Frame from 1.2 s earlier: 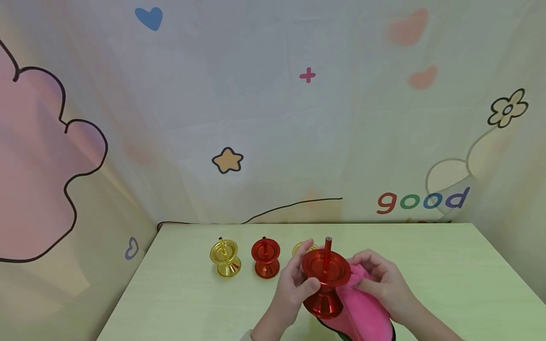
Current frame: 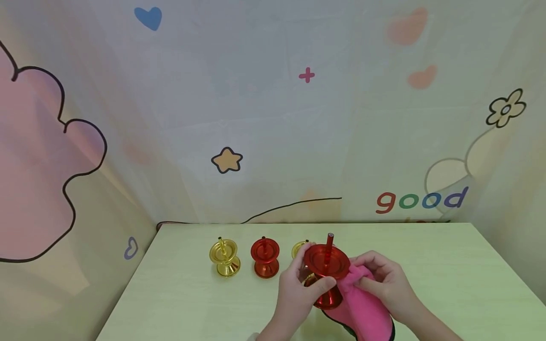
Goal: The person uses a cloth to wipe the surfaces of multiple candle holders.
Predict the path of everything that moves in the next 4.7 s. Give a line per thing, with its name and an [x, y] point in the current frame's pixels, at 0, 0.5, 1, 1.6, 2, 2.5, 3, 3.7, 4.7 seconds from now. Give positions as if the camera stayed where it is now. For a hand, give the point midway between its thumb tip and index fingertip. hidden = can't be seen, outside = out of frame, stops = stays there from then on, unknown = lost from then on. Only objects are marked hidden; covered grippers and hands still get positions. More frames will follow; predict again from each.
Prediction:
red metallic candle holder: [326, 274] [331, 278] [332, 272] [337, 276] [333, 273] [341, 275] [344, 270] [356, 277] [359, 265]
pink and black cleaning cloth: [363, 307] [369, 306] [368, 304] [377, 305] [371, 304] [381, 305] [381, 302] [395, 303] [477, 284]
left hand: [324, 250] [321, 249] [326, 250] [323, 249] [329, 253] [330, 248] [337, 246] [351, 251] [354, 244]
right hand: [351, 263] [355, 262] [354, 260] [362, 261] [357, 261] [366, 261] [367, 259] [376, 257] [457, 243]

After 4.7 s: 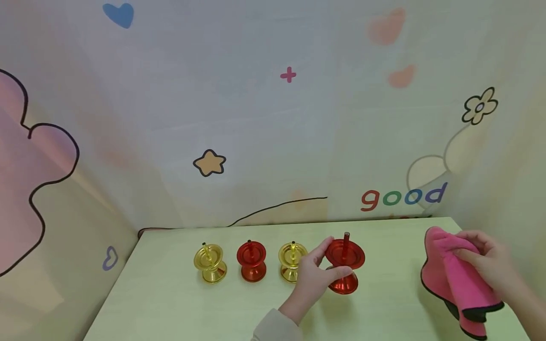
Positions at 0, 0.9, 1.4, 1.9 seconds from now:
pink and black cleaning cloth: [456, 278] [414, 286] [409, 285] [407, 286]
right hand: [438, 238] [393, 246] [378, 249] [371, 255]

